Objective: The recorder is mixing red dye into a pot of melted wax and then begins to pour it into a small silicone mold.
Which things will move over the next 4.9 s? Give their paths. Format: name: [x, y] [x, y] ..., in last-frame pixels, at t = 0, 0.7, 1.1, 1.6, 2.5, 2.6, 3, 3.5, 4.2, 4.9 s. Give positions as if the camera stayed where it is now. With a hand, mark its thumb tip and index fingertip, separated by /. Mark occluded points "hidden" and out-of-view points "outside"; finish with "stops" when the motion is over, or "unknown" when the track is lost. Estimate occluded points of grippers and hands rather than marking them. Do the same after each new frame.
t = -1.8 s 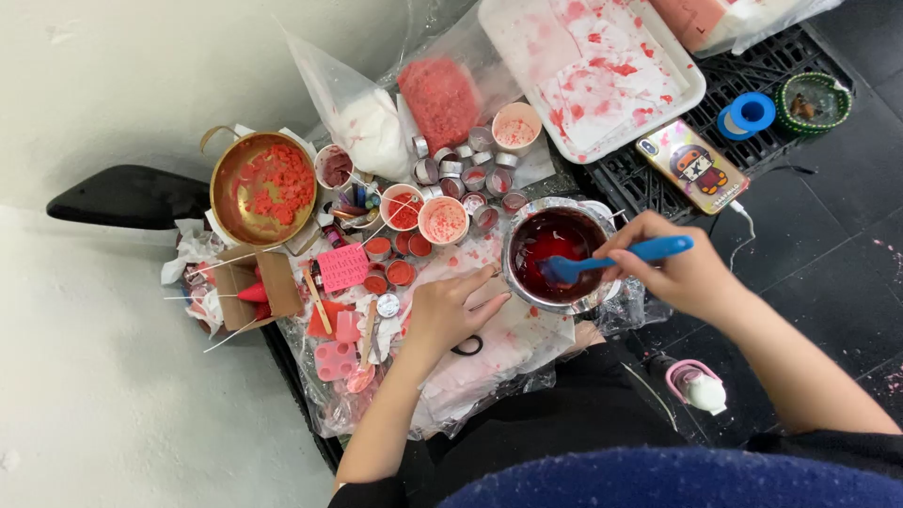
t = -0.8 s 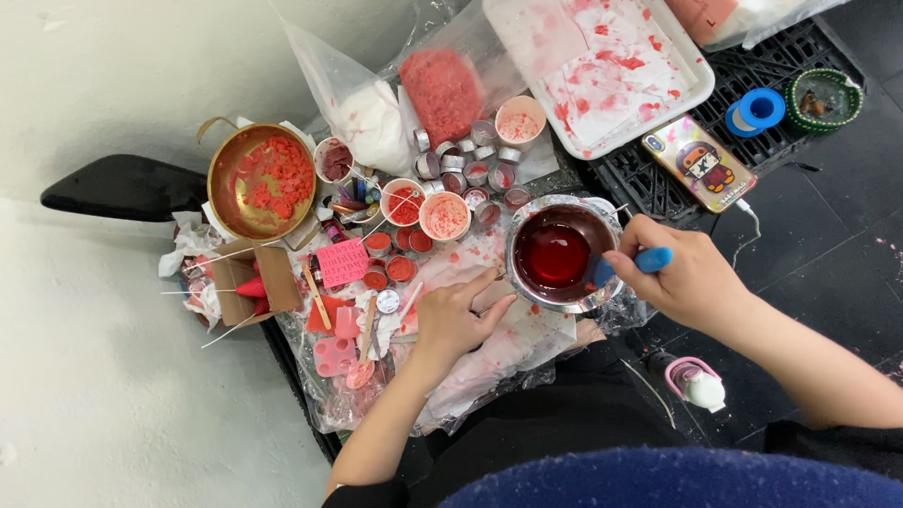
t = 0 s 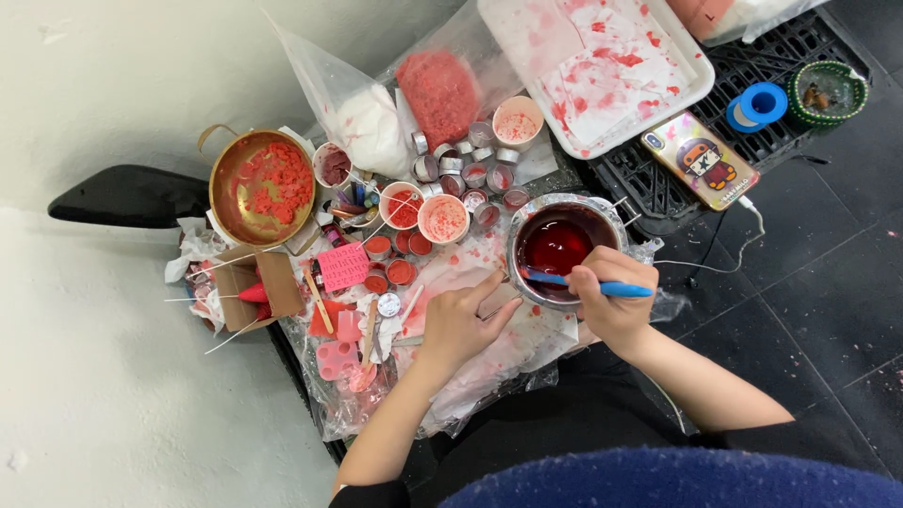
blue silicone spatula: [588, 285] [605, 271] [609, 269] [640, 279] [593, 297] [592, 296] [613, 269] [619, 214] [550, 231] [559, 237]
left hand: [518, 306]/[502, 273] [489, 280]/[481, 250] [485, 287]/[477, 256] [499, 288]/[486, 261] [506, 293]/[497, 264] stops
right hand: [578, 266]/[573, 285] [604, 291]/[608, 288] [606, 291]/[607, 284] [626, 283]/[642, 280] [595, 298]/[593, 298] [606, 299]/[589, 296] [620, 249]/[613, 266] [608, 216]/[611, 210] [544, 234]/[542, 231] [552, 238]/[552, 238]

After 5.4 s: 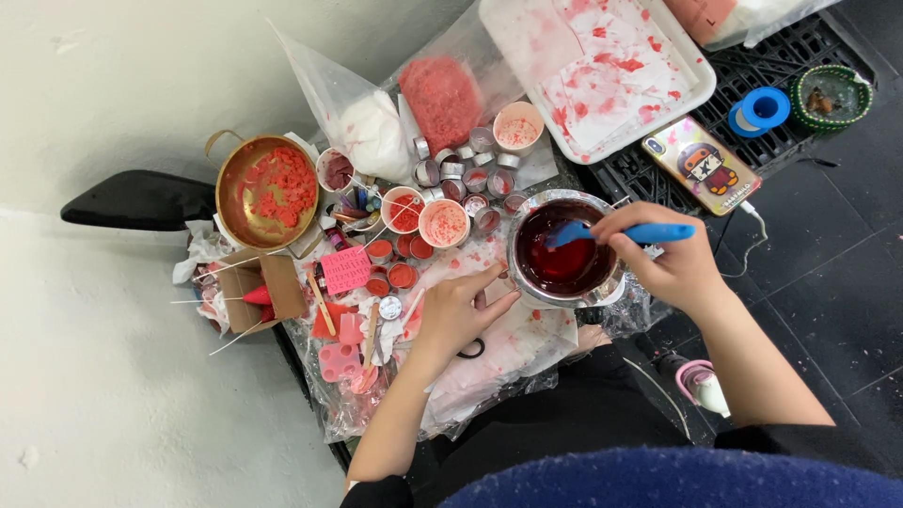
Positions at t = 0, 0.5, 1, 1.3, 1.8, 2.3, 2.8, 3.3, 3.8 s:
blue silicone spatula: [621, 234] [623, 241] [609, 232] [649, 251] [639, 267] [669, 251] [630, 232] [611, 228] [639, 233]
left hand: [514, 299]/[502, 267] [514, 298]/[502, 265] [508, 293]/[495, 262] [516, 292]/[499, 263] [519, 299]/[504, 272] [522, 304]/[503, 276] [505, 315]/[507, 283] [504, 304]/[499, 274] [512, 317]/[503, 277]
right hand: [613, 236]/[603, 234] [621, 263]/[614, 241] [606, 248]/[603, 229] [641, 235]/[647, 241] [640, 255]/[636, 260] [663, 244]/[655, 245] [620, 234]/[627, 230] [591, 241]/[607, 228] [615, 232]/[640, 225]

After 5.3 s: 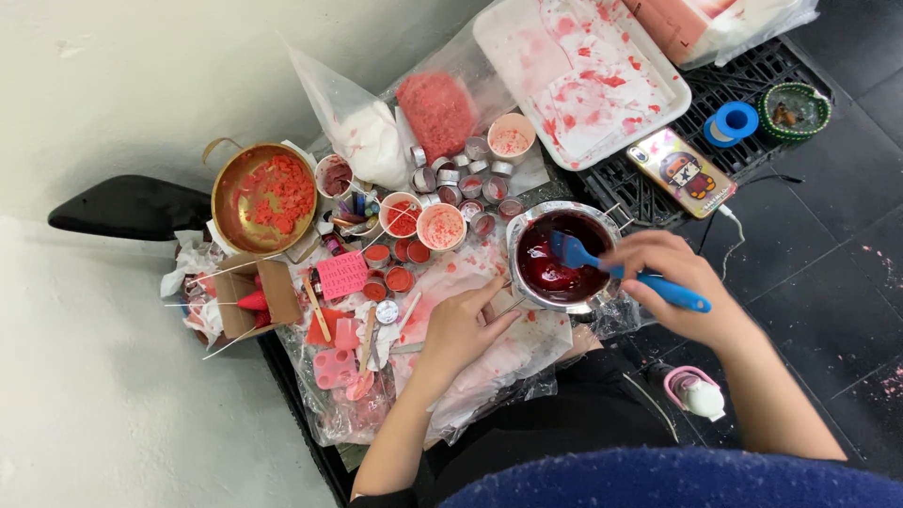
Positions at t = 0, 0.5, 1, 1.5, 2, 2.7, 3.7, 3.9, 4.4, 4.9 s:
blue silicone spatula: [629, 274] [625, 282] [606, 265] [606, 265] [606, 265] [622, 267] [614, 279] [623, 271] [629, 298] [640, 287]
left hand: [516, 318]/[503, 278] [519, 320]/[505, 278] [515, 319]/[491, 273] [511, 317]/[495, 279] [506, 315]/[489, 280] [520, 325]/[493, 288] [519, 324]/[498, 297] stops
right hand: [623, 285]/[631, 284] [619, 277]/[624, 290] [600, 311]/[617, 303] [562, 315]/[605, 309] [574, 315]/[618, 296] [635, 278]/[637, 261] [616, 280]/[633, 274] [622, 270]/[643, 268] [634, 293]/[635, 295] [656, 276]/[653, 280]

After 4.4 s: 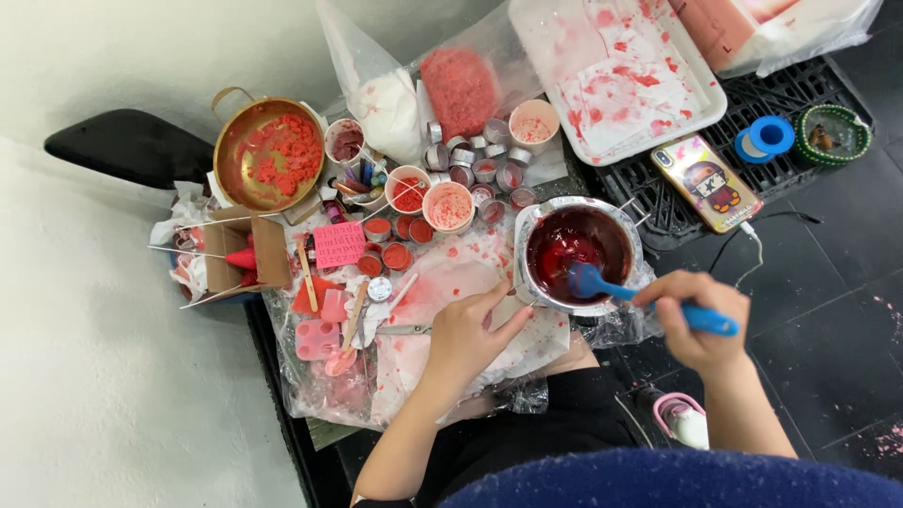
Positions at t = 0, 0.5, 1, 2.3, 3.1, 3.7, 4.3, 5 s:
blue silicone spatula: [650, 301] [663, 291] [661, 271] [694, 251] [672, 257] [647, 275] [653, 287] [668, 268]
right hand: [659, 294]/[660, 296] [685, 279]/[680, 284] [681, 254]/[677, 260] [690, 248]/[709, 232] [662, 258]/[679, 245] [651, 278]/[666, 269] [674, 281]/[671, 286] [687, 256]/[682, 261]

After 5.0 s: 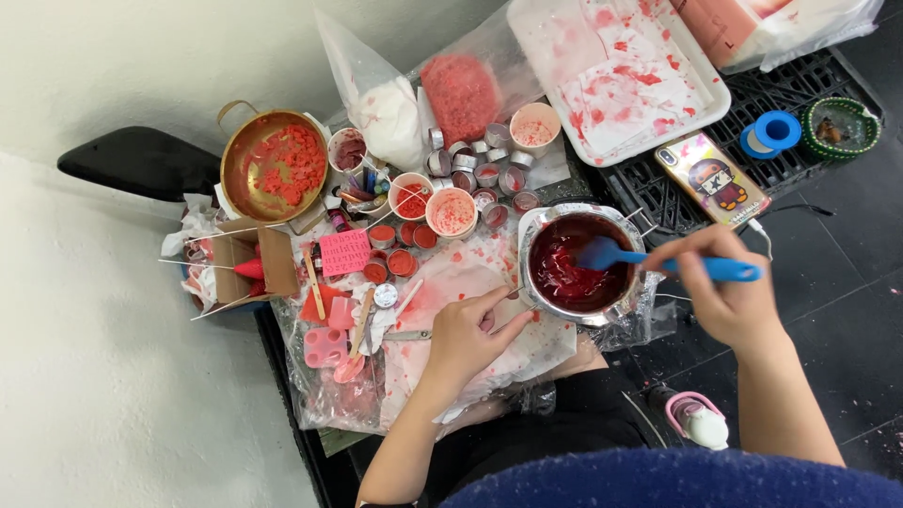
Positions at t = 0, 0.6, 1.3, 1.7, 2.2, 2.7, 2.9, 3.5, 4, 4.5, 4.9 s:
blue silicone spatula: [667, 262] [679, 272] [637, 226] [657, 257] [654, 239] [595, 240] [578, 281] [642, 282] [652, 259] [660, 260] [671, 237]
left hand: [529, 317]/[511, 291] [533, 315]/[510, 292] [530, 329]/[515, 288] [531, 322]/[513, 285] [536, 328]/[513, 291] [538, 327]/[510, 287] [532, 322]/[506, 287] [531, 320]/[509, 282] [531, 318]/[508, 281] [528, 323]/[511, 282] [508, 344]/[490, 281]
right hand: [685, 250]/[679, 255] [653, 287]/[693, 254] [629, 235]/[627, 223] [641, 263]/[682, 234] [645, 246]/[679, 232] [592, 254]/[591, 239] [586, 299]/[570, 285] [633, 288]/[624, 294] [658, 258]/[655, 265] [660, 246]/[661, 262] [686, 209]/[682, 222]

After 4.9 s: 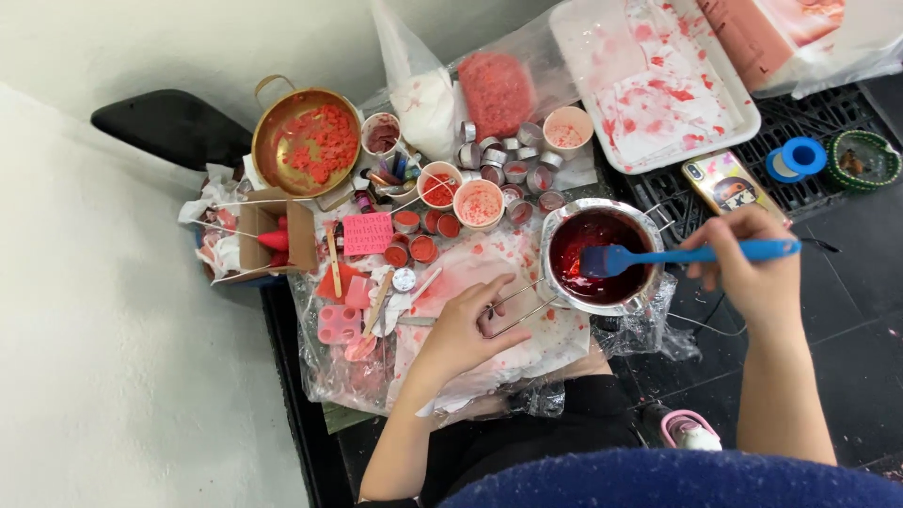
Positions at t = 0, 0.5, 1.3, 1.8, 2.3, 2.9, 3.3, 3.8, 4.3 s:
blue silicone spatula: [689, 255] [664, 232] stops
pink silicone mold with round cavities: [339, 325] [339, 325] [339, 325] [339, 325] [332, 327] [319, 325] [420, 332] [432, 331] [430, 321]
black-handled scissors: [433, 322] [433, 322] [433, 322] [433, 322] [430, 325] [469, 322] [466, 321] [474, 323] [478, 322]
left hand: [527, 338]/[515, 275] [518, 308]/[503, 263] [426, 295]/[410, 257] [371, 347]/[335, 325] [357, 334]/[306, 316] [337, 333]/[285, 309] [429, 357]/[407, 304] [442, 353]/[422, 302] [447, 336]/[405, 289]
right hand: [714, 223]/[708, 237] [724, 219]/[803, 190] [636, 240]/[630, 230] [482, 387]/[468, 383] [446, 345]/[425, 316] [487, 344]/[468, 326] [483, 304]/[456, 279] [477, 300]/[474, 290] [556, 297]/[554, 288]

